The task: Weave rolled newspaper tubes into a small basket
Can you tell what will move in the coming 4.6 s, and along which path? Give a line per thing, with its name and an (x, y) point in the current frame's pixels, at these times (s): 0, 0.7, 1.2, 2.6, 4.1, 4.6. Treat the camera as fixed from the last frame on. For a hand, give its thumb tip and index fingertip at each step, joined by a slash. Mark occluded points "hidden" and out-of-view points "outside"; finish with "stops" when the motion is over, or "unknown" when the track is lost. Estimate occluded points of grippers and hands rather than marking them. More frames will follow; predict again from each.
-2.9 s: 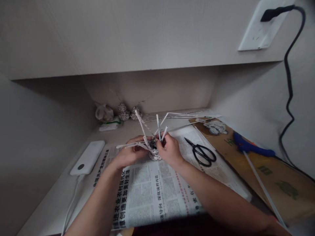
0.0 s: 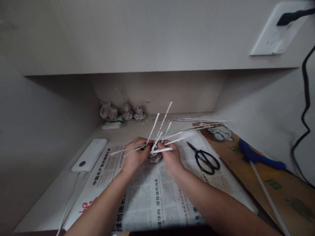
left hand: (150, 144)/(153, 143) (150, 144)/(153, 140) (151, 143)/(152, 141) (152, 144)/(153, 143) (150, 142)/(149, 143) (149, 151)/(151, 136)

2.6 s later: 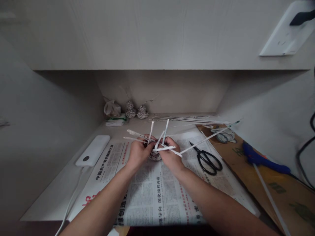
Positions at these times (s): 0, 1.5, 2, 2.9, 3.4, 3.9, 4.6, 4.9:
partly woven newspaper basket with spokes: (155, 152) (155, 152) (155, 152) (156, 155) (155, 160) (158, 156) stops
left hand: (155, 142)/(156, 141) (153, 140)/(153, 141) (153, 149)/(155, 135) (152, 146)/(155, 146) (150, 156)/(152, 156) (155, 144)/(153, 141) (153, 147)/(153, 147) (153, 147)/(154, 147)
right hand: (157, 143)/(159, 145) (156, 144)/(158, 145) (158, 143)/(159, 143) (159, 146)/(160, 146) (155, 153)/(157, 151) (159, 146)/(160, 147) (158, 148)/(160, 145) (161, 139)/(165, 142)

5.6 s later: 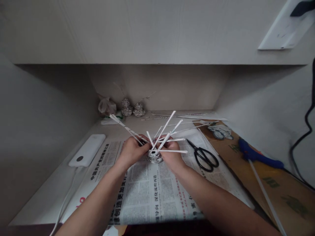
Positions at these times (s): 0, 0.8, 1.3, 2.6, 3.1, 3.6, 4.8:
right hand: (154, 142)/(159, 140) (154, 145)/(154, 143) (155, 142)/(156, 129) (157, 146)/(156, 143) (156, 142)/(157, 139) (155, 146)/(152, 142) (160, 139)/(163, 141)

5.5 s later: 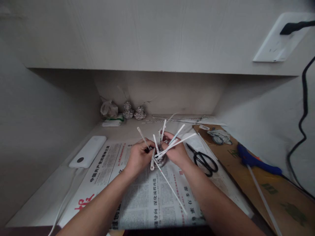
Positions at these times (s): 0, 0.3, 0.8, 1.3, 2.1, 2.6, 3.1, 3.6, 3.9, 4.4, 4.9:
partly woven newspaper basket with spokes: (158, 157) (158, 158) (156, 158) (155, 158) (154, 157) (154, 156) (155, 157) (155, 157) (153, 154) (152, 153) (149, 153)
left hand: (156, 148)/(159, 149) (156, 148)/(158, 150) (153, 148)/(156, 149) (151, 148)/(155, 148) (152, 150)/(155, 142) (152, 148)/(155, 143) (152, 148)/(158, 142) (149, 146)/(153, 144) (146, 145)/(149, 144) (146, 145)/(149, 142) (144, 143)/(148, 139)
right hand: (161, 142)/(158, 133) (167, 136)/(169, 119) (159, 146)/(160, 142) (157, 146)/(156, 145) (157, 149)/(156, 147) (156, 149)/(156, 147) (156, 147)/(159, 145) (155, 147)/(159, 145) (158, 143)/(159, 145) (159, 145)/(158, 147) (152, 147)/(155, 147)

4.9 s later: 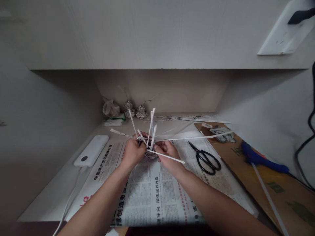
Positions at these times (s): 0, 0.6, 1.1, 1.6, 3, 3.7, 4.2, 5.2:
partly woven newspaper basket with spokes: (151, 151) (151, 154) (150, 155) (152, 156) (154, 156) (155, 157) stops
left hand: (146, 142)/(150, 138) (146, 144)/(150, 140) (147, 146)/(150, 142) (148, 147)/(153, 138) (150, 147)/(153, 145) (153, 147)/(155, 144) (155, 146)/(156, 142) (154, 147)/(155, 145)
right hand: (154, 145)/(157, 146) (152, 151)/(151, 149) (153, 150)/(152, 150) (151, 152)/(154, 149) (159, 148)/(156, 142) (160, 146)/(159, 144) (159, 143)/(158, 140) (160, 144)/(158, 139)

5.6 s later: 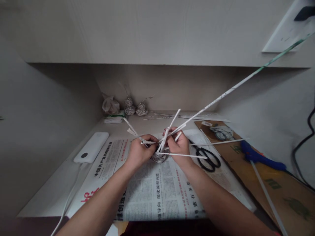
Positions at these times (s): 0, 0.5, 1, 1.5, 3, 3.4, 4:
right hand: (165, 134)/(167, 131) (174, 127)/(162, 135) (160, 138)/(161, 136) (156, 142)/(157, 141) (158, 146)/(159, 147) (158, 145)/(159, 146) (154, 143)/(156, 135)

